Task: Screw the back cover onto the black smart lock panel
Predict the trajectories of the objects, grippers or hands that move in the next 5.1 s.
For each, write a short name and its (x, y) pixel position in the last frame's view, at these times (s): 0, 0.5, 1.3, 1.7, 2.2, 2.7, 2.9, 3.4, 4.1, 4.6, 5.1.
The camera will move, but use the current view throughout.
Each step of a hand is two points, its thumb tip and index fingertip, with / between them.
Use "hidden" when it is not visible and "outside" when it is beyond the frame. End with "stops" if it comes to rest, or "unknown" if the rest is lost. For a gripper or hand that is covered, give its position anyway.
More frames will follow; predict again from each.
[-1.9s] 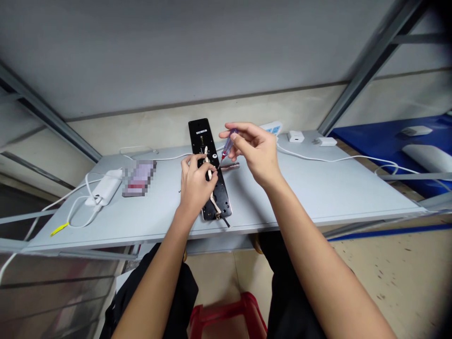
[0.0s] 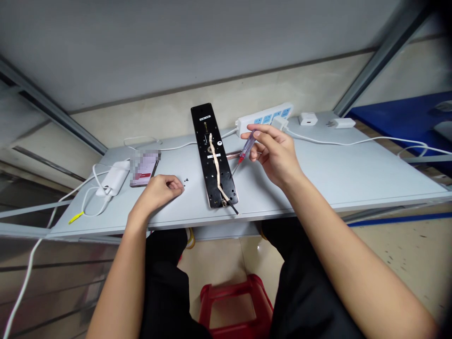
small screwdriver with translucent purple and red handle: (245, 152) (244, 153) (245, 152) (233, 145) (207, 146) (201, 148) (200, 147) (199, 147) (200, 147) (197, 148) (194, 151)
left hand: (180, 191)/(182, 192) (184, 186)/(185, 187) (179, 186)/(180, 187) (205, 170)/(206, 161) (210, 171)/(208, 158) (210, 171)/(208, 159) stops
right hand: (251, 132)/(249, 129) (249, 134)/(246, 131) (250, 133)/(249, 130) (240, 128)/(241, 123) (205, 136)/(207, 131) (197, 137)/(196, 133) (197, 136)/(197, 130) (194, 136)/(206, 138) (194, 133)/(198, 136) (193, 135)/(193, 137) (186, 145)/(191, 142)

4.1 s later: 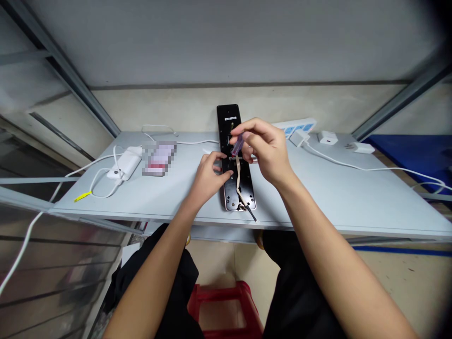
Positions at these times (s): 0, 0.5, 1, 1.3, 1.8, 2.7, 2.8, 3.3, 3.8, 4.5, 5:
small screwdriver with translucent purple and red handle: (237, 147) (234, 147) (231, 150) (234, 150) (238, 145) (235, 149) (236, 147) (235, 149) (237, 151) (240, 146) (264, 132)
left hand: (229, 173)/(226, 159) (229, 173)/(226, 160) (229, 173)/(226, 160) (229, 173)/(226, 160) (229, 173)/(226, 160) (229, 173)/(226, 160) (229, 173)/(226, 160) (229, 172)/(226, 160) (229, 173)/(226, 160) (226, 165)/(230, 167) (212, 160)/(210, 159)
right hand: (236, 131)/(235, 135) (235, 133)/(231, 135) (227, 142)/(228, 140) (230, 135)/(231, 136) (239, 133)/(232, 134) (231, 138)/(238, 137) (234, 135)/(234, 135) (231, 136)/(238, 136) (229, 139)/(243, 138) (246, 127)/(235, 138) (283, 107)/(267, 119)

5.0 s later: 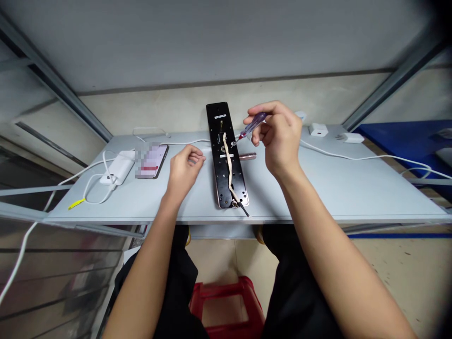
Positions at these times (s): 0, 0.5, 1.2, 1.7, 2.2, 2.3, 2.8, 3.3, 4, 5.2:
small screwdriver with translucent purple and red handle: (249, 128) (244, 129) (248, 127) (248, 129) (253, 128) (254, 127) (257, 124) (245, 128) (244, 129) (239, 131)
left hand: (203, 159)/(201, 158) (198, 183)/(195, 184) (194, 187)/(193, 187) (194, 184)/(195, 185) (196, 183)/(196, 183) (196, 184)/(197, 183) (190, 165)/(193, 165) (229, 162)/(224, 145) stops
right hand: (264, 103)/(251, 116) (260, 102)/(249, 117) (269, 103)/(256, 114) (265, 104)/(255, 114) (270, 96)/(259, 113) (272, 95)/(260, 113) (274, 96)/(267, 108) (254, 102)/(253, 112) (251, 107)/(249, 114) (244, 113)/(242, 114)

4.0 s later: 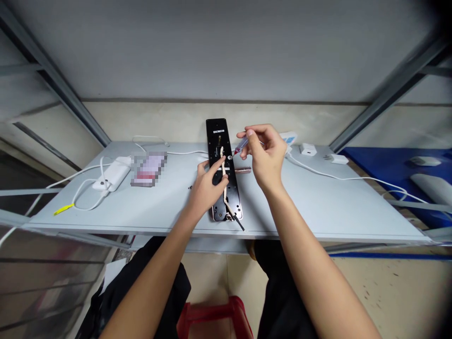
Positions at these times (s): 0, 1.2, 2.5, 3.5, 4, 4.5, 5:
small screwdriver with translucent purple and red handle: (240, 147) (236, 148) (229, 150) (237, 149) (237, 150) (237, 151) (234, 146)
left hand: (223, 177)/(224, 157) (224, 177)/(223, 157) (224, 178)/(224, 157) (223, 178)/(224, 157) (227, 177)/(216, 160) (233, 181)/(224, 169) (230, 180)/(219, 169)
right hand: (247, 128)/(246, 134) (241, 133)/(240, 134) (228, 133)/(237, 138) (243, 137)/(241, 137) (239, 144)/(238, 145) (237, 150)/(238, 154) (237, 151)/(233, 157)

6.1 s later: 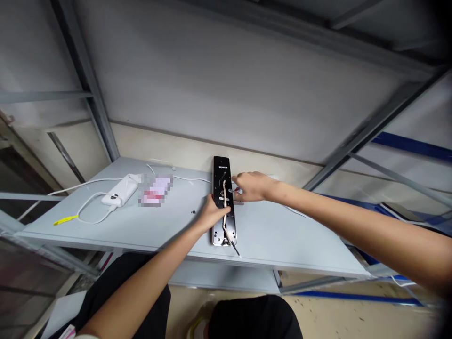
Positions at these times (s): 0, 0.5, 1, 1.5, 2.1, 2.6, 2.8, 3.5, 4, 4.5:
small screwdriver with translucent purple and red handle: (238, 190) (235, 190) (245, 186) (242, 187) (248, 193) (255, 212) (255, 213) (264, 210) stops
left hand: (230, 210)/(222, 198) (230, 210)/(224, 197) (231, 210)/(224, 199) (231, 209)/(223, 198) (227, 199)/(228, 191) (237, 201)/(237, 196) (237, 202)/(240, 200) (246, 222)/(250, 222) (241, 210)/(241, 209) (187, 215)/(185, 214)
right hand: (237, 192)/(238, 190) (246, 186)/(237, 185) (246, 187)/(248, 187) (244, 189)/(244, 187) (251, 197)/(252, 194) (257, 215)/(257, 215) (257, 218)/(259, 216) (266, 215)/(268, 215) stops

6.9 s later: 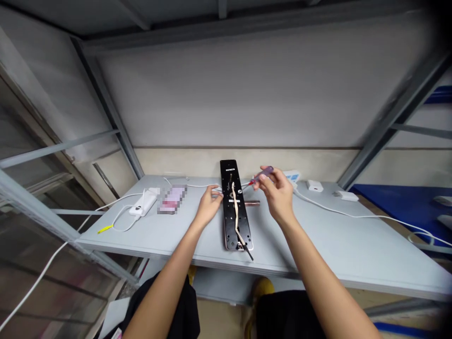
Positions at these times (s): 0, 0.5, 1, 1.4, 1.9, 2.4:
small screwdriver with translucent purple and red handle: (258, 177) (234, 178) (233, 176) (232, 176) (227, 180) (225, 182)
left hand: (221, 194)/(218, 187) (223, 198)/(224, 188) (226, 200)/(222, 184) stops
right hand: (260, 175)/(262, 170) (232, 178)/(232, 174) (231, 176)/(232, 172) (229, 177)/(230, 171) (226, 175)/(228, 174) (225, 177)/(227, 176)

